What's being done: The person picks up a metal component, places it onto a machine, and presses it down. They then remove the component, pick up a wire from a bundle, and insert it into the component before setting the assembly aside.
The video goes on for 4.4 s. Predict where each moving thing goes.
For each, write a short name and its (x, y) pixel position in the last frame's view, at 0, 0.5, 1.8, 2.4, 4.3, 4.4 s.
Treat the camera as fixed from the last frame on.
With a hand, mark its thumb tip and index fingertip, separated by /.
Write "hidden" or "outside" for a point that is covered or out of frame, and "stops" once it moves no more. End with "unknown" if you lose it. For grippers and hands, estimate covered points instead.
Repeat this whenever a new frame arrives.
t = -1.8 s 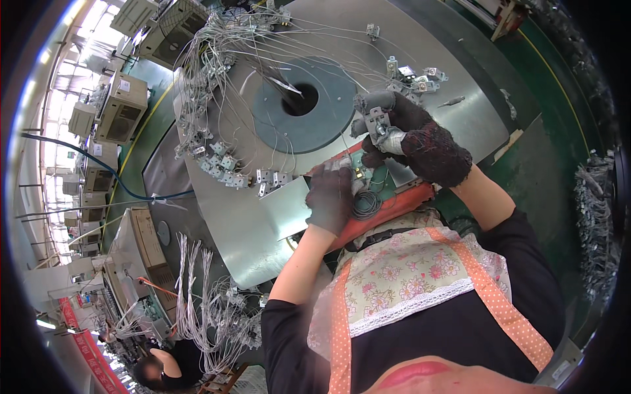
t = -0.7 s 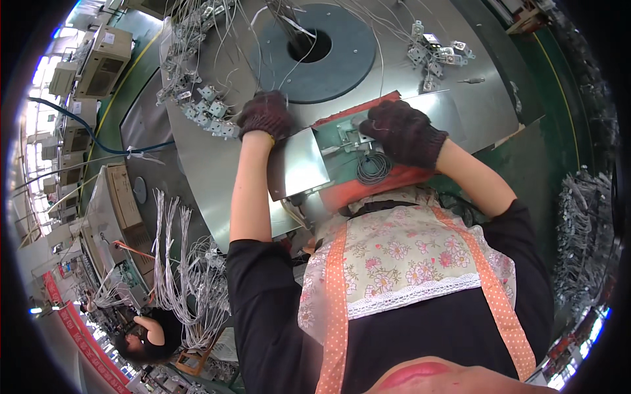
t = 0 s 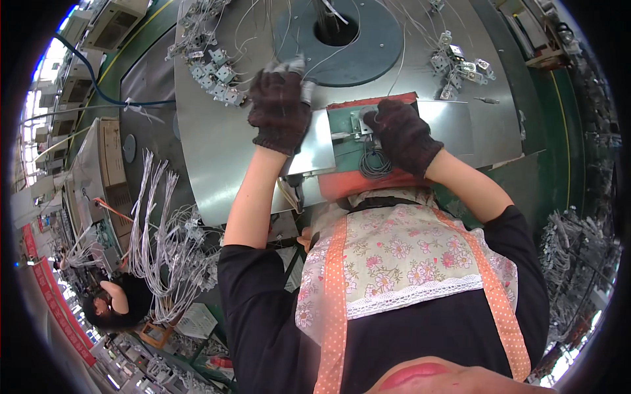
metal thermostat with capillary wire: (361, 125) hidden (390, 131) (391, 128) (385, 133) (385, 131)
metal thermostat with capillary wire: hidden hidden (467, 79) (530, 165) (465, 106) (470, 101)
left hand: (312, 82)/(301, 70) (376, 141)/(374, 120) (369, 143)/(366, 119) (376, 139)/(366, 109) (376, 134)/(369, 114) (379, 134)/(370, 113)
right hand: (380, 135)/(375, 120) (377, 146)/(369, 98) (473, 86)/(470, 68) (514, 132)/(503, 118) (464, 109)/(435, 88) (471, 107)/(438, 87)

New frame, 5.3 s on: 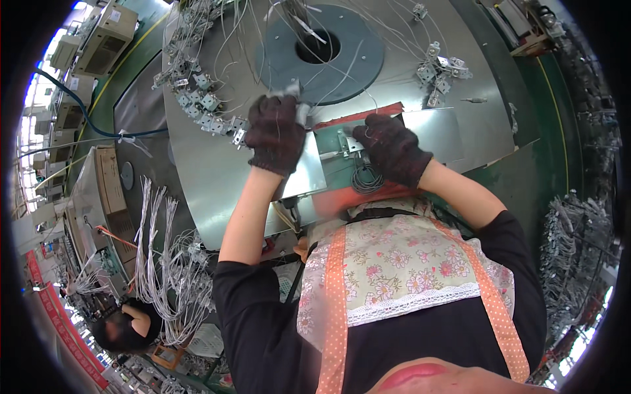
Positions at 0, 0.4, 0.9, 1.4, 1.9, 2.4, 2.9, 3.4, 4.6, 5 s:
metal thermostat with capillary wire: (342, 129) (327, 120) (327, 120) (327, 120) (327, 120) (327, 120) (327, 120) (327, 120) hidden hidden
metal thermostat with capillary wire: (354, 143) (359, 145) (365, 147) (363, 147) (367, 144) (365, 145) (359, 147) (360, 143) hidden hidden
metal thermostat with capillary wire: hidden (438, 101) (428, 95) (453, 88) (472, 111) (453, 121) (425, 118) (418, 113) (357, 142) (351, 144)
left hand: (306, 105)/(296, 90) (365, 154)/(371, 134) (365, 155)/(354, 134) (357, 148)/(354, 133) (360, 152)/(355, 128) (356, 151)/(355, 128) (361, 159)/(354, 131) (350, 150)/(352, 135) (288, 117)/(277, 108) (302, 113)/(293, 101)
right hand: (369, 147)/(354, 132) (367, 160)/(351, 133) (431, 102)/(430, 89) (443, 101)/(446, 80) (482, 104)/(462, 94) (464, 113)/(438, 96) (422, 105)/(385, 91) (419, 103)/(386, 84) (379, 143)/(364, 128) (366, 146)/(355, 134)

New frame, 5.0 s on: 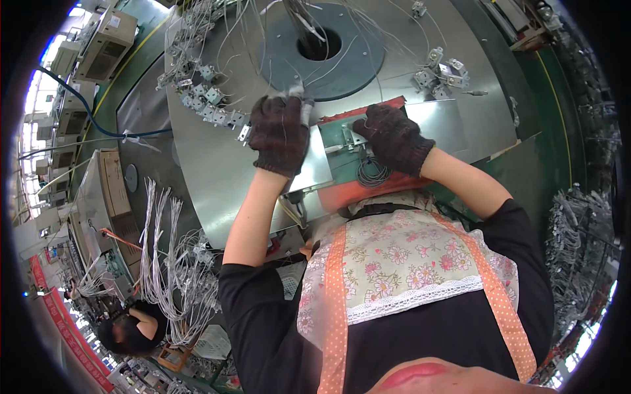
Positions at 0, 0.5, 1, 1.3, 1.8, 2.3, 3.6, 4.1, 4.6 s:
metal thermostat with capillary wire: hidden hidden (447, 73) (488, 86) (482, 122) (423, 95) (420, 98) (416, 102) (412, 105)
left hand: (307, 108)/(298, 95) (364, 152)/(365, 129) (368, 151)/(356, 125) (365, 147)/(354, 125) (357, 151)/(353, 130) (367, 148)/(356, 121) (357, 145)/(357, 126) stops
right hand: (370, 140)/(359, 128) (374, 157)/(353, 116) (449, 84)/(443, 70) (485, 91)/(475, 72) (487, 128)/(457, 111) (446, 83)/(401, 76) (434, 114)/(403, 76) (426, 117)/(397, 81) (413, 126)/(398, 85)

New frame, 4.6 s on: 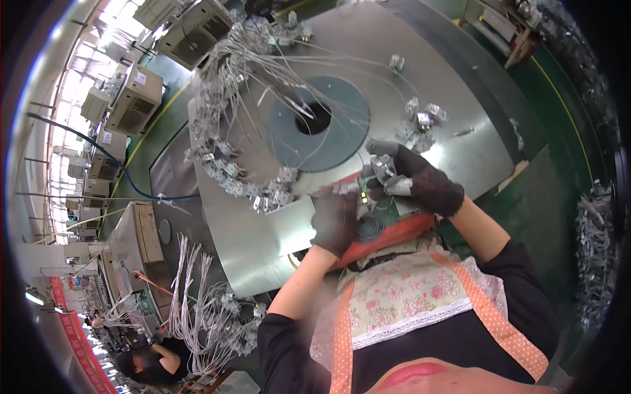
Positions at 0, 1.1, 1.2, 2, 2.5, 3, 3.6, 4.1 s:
metal thermostat with capillary wire: (363, 199) (280, 159) (282, 162) (300, 191) stops
metal thermostat with capillary wire: (383, 168) (352, 199) (351, 200) (365, 199) (361, 200) (360, 201) (350, 201) (346, 204)
left hand: (358, 206)/(352, 192) (294, 173)/(283, 160) (310, 186)/(302, 173) (364, 208)/(354, 185) (359, 209)/(351, 194) (364, 210)/(352, 185) (356, 208)/(347, 187) (356, 205)/(352, 186)
right hand: (384, 188)/(370, 152) (367, 204)/(354, 193) (366, 205)/(349, 188) (423, 149)/(420, 136) (433, 113)/(432, 101) (453, 124)/(442, 114) (437, 130)/(423, 103) (466, 135)/(462, 123)

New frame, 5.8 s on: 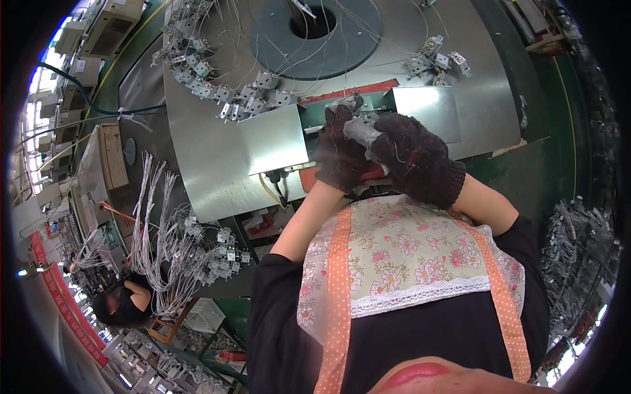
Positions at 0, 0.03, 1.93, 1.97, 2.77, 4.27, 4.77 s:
right hand: (376, 160)/(361, 129) (377, 161)/(364, 128) (374, 129)/(370, 102) (373, 129)/(370, 104) (385, 132)/(376, 117) (385, 129)/(381, 107) (387, 126)/(381, 112)

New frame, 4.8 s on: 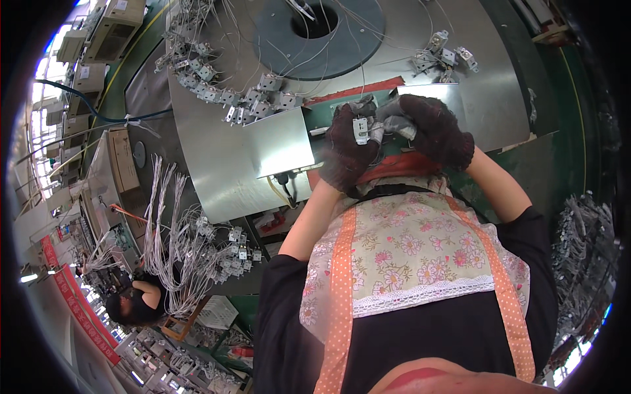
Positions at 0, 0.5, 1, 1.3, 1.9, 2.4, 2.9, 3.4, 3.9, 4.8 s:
metal thermostat with capillary wire: (361, 130) (361, 132) (382, 132) (381, 117) (398, 111) (393, 66) (312, 63) hidden hidden hidden
metal thermostat with capillary wire: hidden hidden hidden hidden hidden (423, 82) (371, 97) (347, 117) (352, 118) (361, 120)
left hand: (381, 130)/(364, 111) (377, 136)/(367, 114) (394, 137)/(378, 115) (399, 123)/(383, 105) (426, 123)/(401, 82) (399, 103)/(398, 70) (314, 73)/(317, 49) (302, 98)/(284, 75) (364, 128)/(362, 106) (362, 131)/(351, 100)
right hand: (392, 126)/(386, 112) (399, 137)/(387, 120) (412, 133)/(404, 113) (492, 59)/(487, 46) (430, 111)/(423, 82) (423, 104)/(419, 73) (378, 114)/(373, 90) (366, 119)/(356, 110) (357, 143)/(346, 97) (452, 68)/(457, 58)

